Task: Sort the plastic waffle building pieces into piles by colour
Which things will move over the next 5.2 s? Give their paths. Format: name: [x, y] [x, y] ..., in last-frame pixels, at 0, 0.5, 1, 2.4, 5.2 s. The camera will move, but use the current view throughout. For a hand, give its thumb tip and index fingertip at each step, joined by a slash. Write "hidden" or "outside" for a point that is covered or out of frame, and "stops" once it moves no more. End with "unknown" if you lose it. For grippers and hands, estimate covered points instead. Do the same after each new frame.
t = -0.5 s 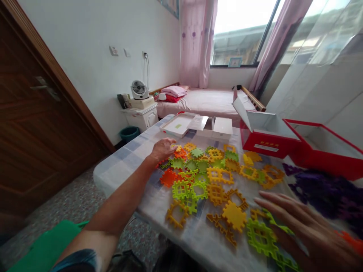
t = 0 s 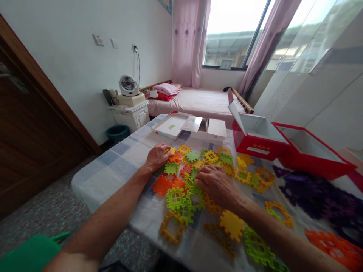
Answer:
bunch of orange waffle pieces: [176, 158] [176, 158] [175, 158] [176, 160] outside
left hand: [170, 151]/[171, 151] [168, 151]/[170, 149] [180, 165]/[179, 154] [171, 150]/[169, 147] unknown
right hand: [195, 179]/[196, 182] [188, 176]/[184, 172] [189, 181]/[188, 171] [180, 155]/[184, 162] outside

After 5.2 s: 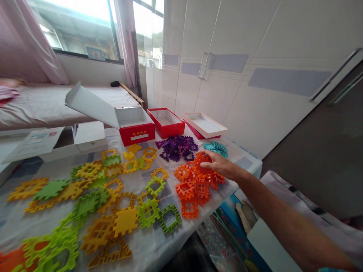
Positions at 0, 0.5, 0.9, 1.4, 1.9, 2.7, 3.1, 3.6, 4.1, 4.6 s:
bunch of orange waffle pieces: [203, 161] [200, 166] [199, 173] hidden hidden hidden hidden hidden hidden hidden
stack of orange square pieces: [11, 261] [11, 261] [11, 261] [11, 261] [11, 261] [11, 261] [11, 261] outside [10, 256] [15, 254]
right hand: [202, 165]/[196, 157] [202, 165]/[196, 157] [202, 164]/[197, 156] [135, 214]/[128, 209] [13, 271]/[9, 256] [31, 258]/[38, 240] [37, 219]/[34, 224] outside outside outside

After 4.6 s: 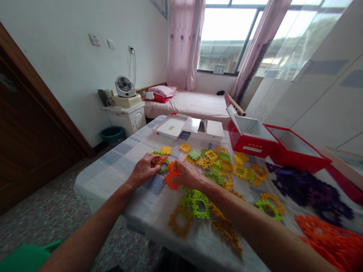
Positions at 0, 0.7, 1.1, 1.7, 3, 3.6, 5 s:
stack of orange square pieces: [172, 175] [185, 165] [248, 207] outside outside outside outside
small orange waffle piece: [159, 160] [171, 157] hidden hidden hidden hidden hidden
green square frame piece: [289, 269] [289, 269] [289, 269] [289, 269] [289, 269] [289, 269] [293, 260]
left hand: [159, 165]/[161, 157] [174, 163]/[173, 154] [225, 194]/[230, 182] outside/[341, 271] outside outside [291, 267]/[290, 271]
right hand: [173, 181]/[174, 172] [185, 173]/[187, 156] [275, 227]/[251, 187] outside outside outside outside

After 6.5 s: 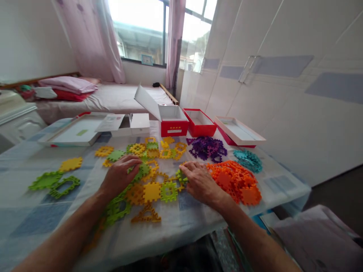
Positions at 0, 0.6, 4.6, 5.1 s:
lime lattice square piece: [168, 192] [170, 191] [272, 177] [272, 177]
left hand: [142, 164]/[143, 164] [129, 159]/[132, 158] [143, 165]/[148, 159] [136, 155]/[139, 153]
right hand: [191, 181]/[180, 169] [179, 191]/[166, 177] [275, 164]/[275, 164] [185, 164]/[180, 157]

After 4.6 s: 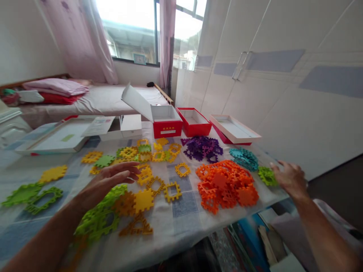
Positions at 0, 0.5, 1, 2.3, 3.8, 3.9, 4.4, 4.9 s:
bunch of lime waffle pieces: [111, 200] [111, 200] [111, 200] [110, 198] [106, 178] [105, 179] [109, 166] [112, 189]
left hand: [131, 171]/[139, 164] [124, 161]/[128, 158] [124, 168]/[126, 164] [96, 204]/[104, 192] [78, 183]/[85, 175] [74, 184]/[81, 176] [74, 200]/[92, 187] [92, 228]/[109, 210]
right hand: [272, 162]/[271, 162] [179, 167]/[174, 160] [156, 167]/[161, 155] [124, 187]/[120, 185] [111, 174]/[114, 174] [111, 178]/[112, 176] [116, 173]/[111, 161] [119, 192]/[116, 188]

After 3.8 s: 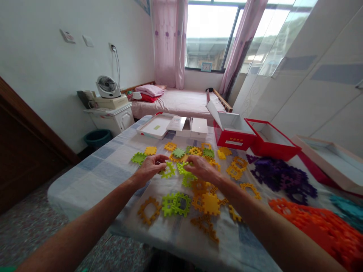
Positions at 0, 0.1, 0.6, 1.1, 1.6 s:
bunch of lime waffle pieces: [184, 168] [182, 169] [188, 160] [186, 180] [196, 157]
left hand: [170, 165]/[170, 160] [168, 165]/[167, 160] [168, 177]/[175, 172] [173, 204]/[182, 196] [175, 197]/[173, 190]
right hand: [186, 167]/[186, 167] [184, 169]/[183, 168] [189, 167]/[185, 155] [189, 185]/[185, 179] [196, 158]/[197, 153]

